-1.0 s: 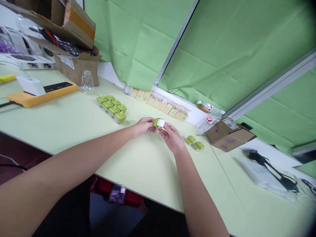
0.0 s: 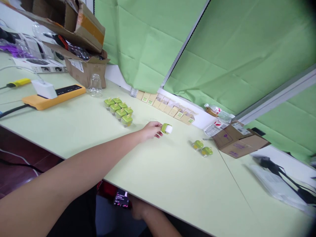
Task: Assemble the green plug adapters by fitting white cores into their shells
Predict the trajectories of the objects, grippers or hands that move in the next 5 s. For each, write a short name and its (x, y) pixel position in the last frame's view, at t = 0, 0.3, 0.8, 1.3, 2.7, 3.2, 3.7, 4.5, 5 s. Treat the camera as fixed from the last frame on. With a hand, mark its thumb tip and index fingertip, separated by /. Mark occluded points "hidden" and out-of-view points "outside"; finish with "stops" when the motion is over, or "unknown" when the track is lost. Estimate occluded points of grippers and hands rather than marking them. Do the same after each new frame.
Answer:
green adapter with white core: (167, 129) (166, 129) (167, 131) (166, 135) (166, 137) (168, 137) (165, 139) stops
left hand: (163, 129)/(164, 129) (165, 129)/(163, 129) (163, 129)/(163, 130) (165, 129)/(165, 132) (163, 146)/(165, 136) (164, 147)/(165, 137) (164, 147)/(166, 138) (164, 147)/(166, 138) (167, 146)/(166, 138)
right hand: (134, 219)/(126, 207) (132, 215)/(128, 208) (175, 165)/(168, 166) (163, 135)/(166, 132) (163, 140)/(166, 133) (164, 140)/(166, 133) (165, 137)/(163, 136) stops

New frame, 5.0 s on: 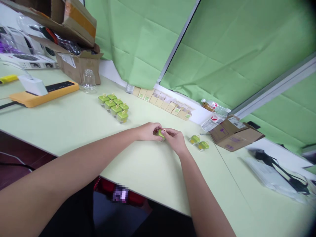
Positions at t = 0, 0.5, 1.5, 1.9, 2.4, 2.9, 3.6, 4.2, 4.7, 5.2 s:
green adapter with white core: (161, 134) (160, 135) (161, 136) (177, 133) (195, 146) hidden hidden (197, 146) stops
green adapter shell: (122, 116) (122, 116) (122, 116) (122, 116) (122, 116) (119, 115) (138, 125) (157, 135) (162, 132) (162, 133)
clear plastic cover: (121, 120) (121, 120) (121, 120) (121, 120) (121, 120) hidden hidden hidden hidden (158, 133)
left hand: (163, 140)/(162, 133) (163, 137)/(162, 133) (164, 135)/(163, 129) (161, 129)/(161, 124) (160, 131)/(161, 126) (139, 113)/(142, 110) (141, 109)/(140, 111) (162, 121)/(161, 123) (166, 137)/(168, 132) (163, 141)/(165, 132)
right hand: (162, 131)/(160, 131) (162, 132)/(162, 132) (162, 131)/(162, 132) (180, 130)/(179, 131) (201, 145)/(199, 145) (192, 135)/(190, 131) (184, 134)/(183, 132) (152, 137)/(152, 132) (163, 128)/(164, 130) (163, 130)/(163, 130)

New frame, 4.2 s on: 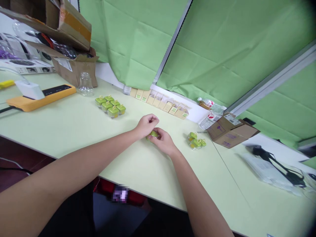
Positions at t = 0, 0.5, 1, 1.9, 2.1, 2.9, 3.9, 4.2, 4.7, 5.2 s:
green adapter shell: (154, 134) (158, 130) (158, 132) (160, 131) (159, 130) (159, 130) (157, 132) stops
left hand: (159, 120)/(158, 122) (163, 136)/(165, 130) (161, 140)/(162, 131) (160, 139)/(158, 132) (159, 139)/(158, 132) (158, 138)/(158, 132) (159, 140)/(158, 132) stops
right hand: (149, 136)/(149, 131) (160, 128)/(161, 130) (160, 129)/(160, 129) (163, 127)/(162, 128) (163, 127)/(162, 128) (156, 134)/(161, 129) (160, 129)/(160, 130) stops

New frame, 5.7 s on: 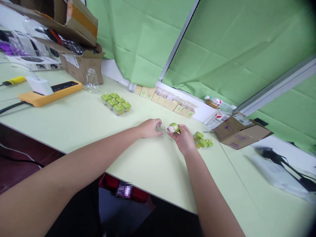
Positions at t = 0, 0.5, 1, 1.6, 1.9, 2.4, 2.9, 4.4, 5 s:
green adapter shell: (174, 127) (169, 127) (167, 127) (167, 128) (167, 128) (163, 126) (162, 126) (165, 130) (164, 130)
white plug core: (171, 129) (168, 131) (168, 132) (170, 135) (171, 136) (173, 133) (174, 133) hidden hidden
clear plastic cover: (160, 128) hidden hidden (154, 120) stops
left hand: (163, 134)/(162, 126) (165, 132)/(174, 126) (167, 133)/(177, 129) (168, 135)/(174, 128) (166, 132)/(173, 128) (164, 128)/(168, 126) (165, 127)/(167, 125) (164, 137)/(171, 129) (168, 137)/(169, 132)
right hand: (177, 123)/(177, 126) (167, 128)/(167, 127) (167, 129)/(167, 129) (168, 133)/(170, 136) (171, 134)/(169, 136) (173, 132)/(167, 130) (170, 133)/(174, 133) (168, 132)/(165, 132) (168, 133)/(165, 133)

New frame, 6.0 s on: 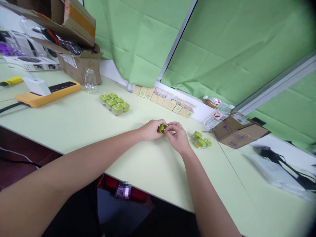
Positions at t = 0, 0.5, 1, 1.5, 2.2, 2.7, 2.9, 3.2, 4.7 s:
left hand: (165, 136)/(167, 129) (163, 135)/(164, 126) (162, 141)/(165, 129) (160, 138)/(165, 129) (157, 137)/(164, 129) (159, 137)/(164, 133) (159, 138)/(164, 136) stops
right hand: (166, 131)/(165, 132) (178, 125)/(178, 122) (173, 127)/(174, 128) (172, 130)/(171, 129) (170, 130)/(169, 130) (165, 130)/(164, 130) (165, 133)/(162, 134) (165, 136)/(163, 140) (166, 134)/(162, 138)

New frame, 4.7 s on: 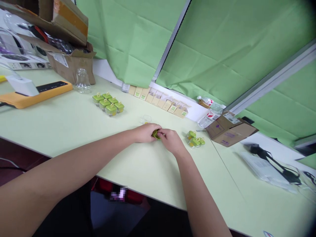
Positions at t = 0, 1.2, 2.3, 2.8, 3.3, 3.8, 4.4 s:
green adapter shell: (156, 134) (156, 132) (163, 126) (165, 126) (165, 125) (143, 142) (138, 135)
white plug core: hidden hidden hidden hidden hidden (168, 131) (149, 128)
left hand: (155, 138)/(158, 137) (156, 136)/(161, 133) (157, 129)/(157, 133) (157, 129)/(158, 133) (160, 126)/(160, 131) (141, 139)/(139, 150) (132, 135)/(133, 144)
right hand: (160, 134)/(156, 138) (159, 133)/(155, 134) (163, 127)/(163, 125) (163, 127)/(164, 126) (167, 124)/(166, 123) (164, 131)/(165, 130) (152, 129)/(149, 124)

